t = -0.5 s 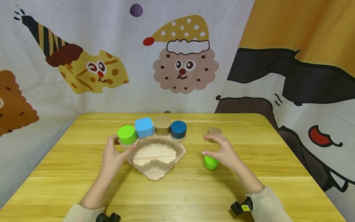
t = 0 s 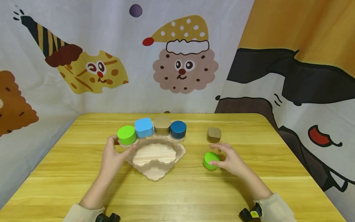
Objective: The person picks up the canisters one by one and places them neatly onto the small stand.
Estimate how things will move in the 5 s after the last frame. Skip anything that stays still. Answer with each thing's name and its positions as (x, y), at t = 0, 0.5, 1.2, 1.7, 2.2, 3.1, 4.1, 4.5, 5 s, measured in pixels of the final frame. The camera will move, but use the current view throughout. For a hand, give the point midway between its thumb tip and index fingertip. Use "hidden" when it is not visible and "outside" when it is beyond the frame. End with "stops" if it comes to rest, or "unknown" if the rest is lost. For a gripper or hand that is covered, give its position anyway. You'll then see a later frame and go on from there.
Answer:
green round canister: (211, 161) (211, 161) (211, 161) (209, 159) (197, 155) (172, 151) (151, 151) (146, 152) (144, 153)
right hand: (210, 155) (213, 160) (212, 160) (210, 159) (198, 155) (171, 150) (150, 150) (145, 150) (143, 152)

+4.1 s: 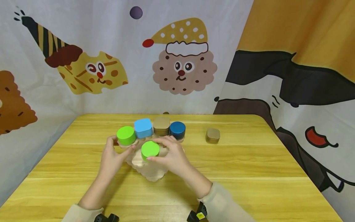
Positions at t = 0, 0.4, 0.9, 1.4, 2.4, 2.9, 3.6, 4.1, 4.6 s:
green round canister: (150, 151) (145, 152) (143, 153) stops
right hand: (149, 150) (145, 151) (142, 152) (141, 154) (153, 156) (174, 158) (206, 146) (214, 137) (215, 133)

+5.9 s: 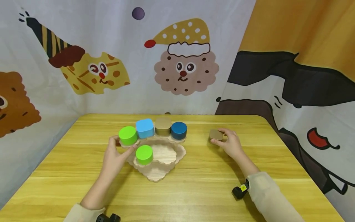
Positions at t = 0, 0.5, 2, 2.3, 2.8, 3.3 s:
gold square canister: (216, 137) (214, 139) (181, 155) (173, 156) (167, 154) (166, 153)
right hand: (216, 135) (214, 138) (180, 156) (172, 156) (166, 154) (165, 153)

